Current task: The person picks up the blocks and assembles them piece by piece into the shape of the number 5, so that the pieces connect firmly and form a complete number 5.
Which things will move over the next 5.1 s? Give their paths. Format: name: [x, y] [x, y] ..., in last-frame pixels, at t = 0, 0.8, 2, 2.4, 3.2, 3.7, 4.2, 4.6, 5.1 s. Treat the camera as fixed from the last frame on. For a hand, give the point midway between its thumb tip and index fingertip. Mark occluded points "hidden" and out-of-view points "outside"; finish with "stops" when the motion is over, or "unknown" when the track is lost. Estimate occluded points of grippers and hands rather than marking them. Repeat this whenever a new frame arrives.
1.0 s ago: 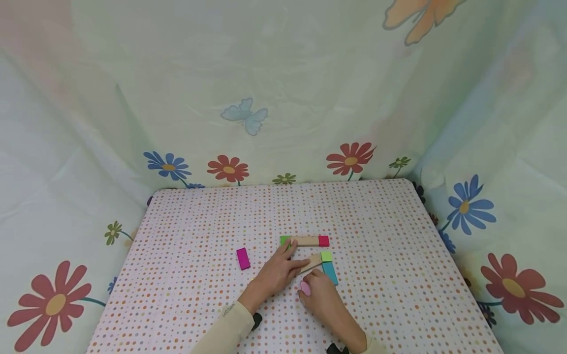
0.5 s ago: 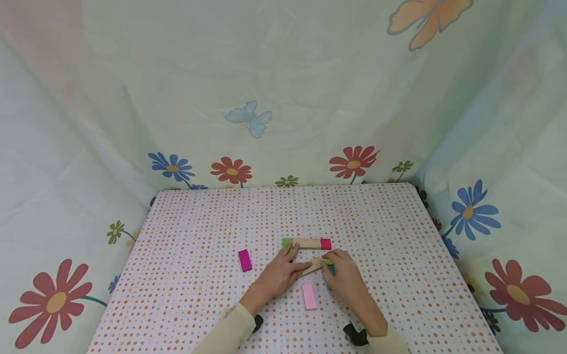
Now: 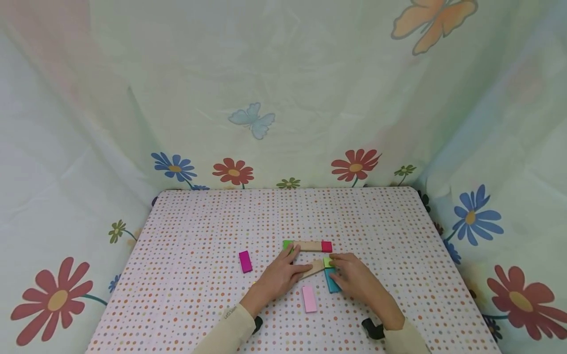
light pink rectangular block: [309, 299] [309, 299] hidden [308, 300] [309, 300] [319, 303] [324, 303] stops
left hand: [319, 270] [322, 275] [328, 303] [327, 301] [325, 299] [334, 303] [339, 302] stops

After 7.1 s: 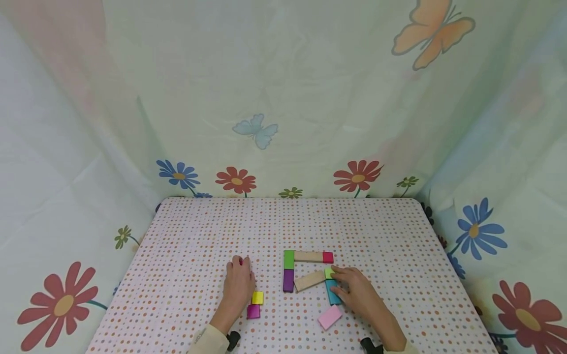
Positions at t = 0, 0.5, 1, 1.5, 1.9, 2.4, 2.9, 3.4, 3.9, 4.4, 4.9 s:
magenta rectangular block: [243, 265] [247, 269] [270, 282] [290, 320] [293, 325] [301, 327] [307, 327] stops
left hand: [263, 266] [260, 270] [284, 280] [307, 321] [310, 326] [318, 327] [323, 326] [326, 325] [317, 315] [281, 293] [281, 295]

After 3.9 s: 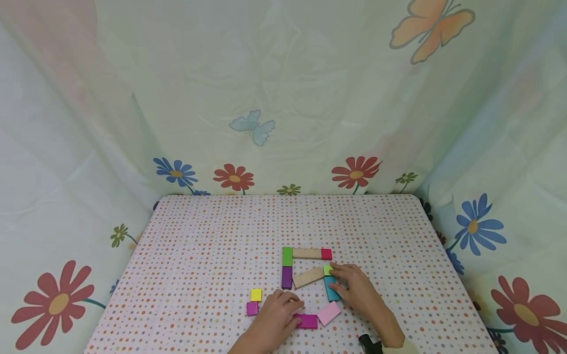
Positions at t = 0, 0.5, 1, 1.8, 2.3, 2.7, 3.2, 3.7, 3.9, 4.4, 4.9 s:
yellow cube block: [256, 295] [259, 294] [259, 295] [259, 295] [274, 310] [276, 312] [273, 310] [279, 311] [281, 313] [284, 315] [286, 317]
left hand: [315, 312] [280, 291] [279, 292] [279, 293] [294, 309] [296, 312] [286, 308] [291, 311] [294, 312] [297, 315] [300, 316]

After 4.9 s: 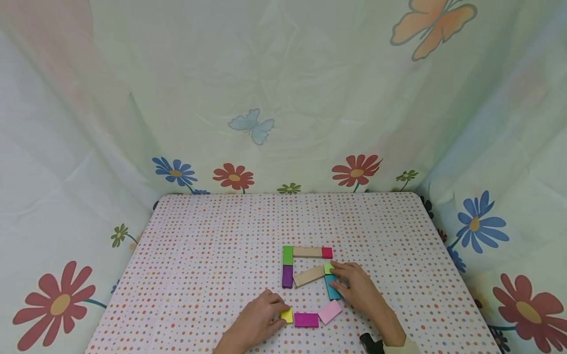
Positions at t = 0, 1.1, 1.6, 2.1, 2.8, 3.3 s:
magenta-purple cube block: hidden [256, 310] [253, 308] [254, 307] [271, 306] [276, 308]
left hand: [301, 315] [283, 305] [270, 306] [270, 306] [287, 306] [292, 307]

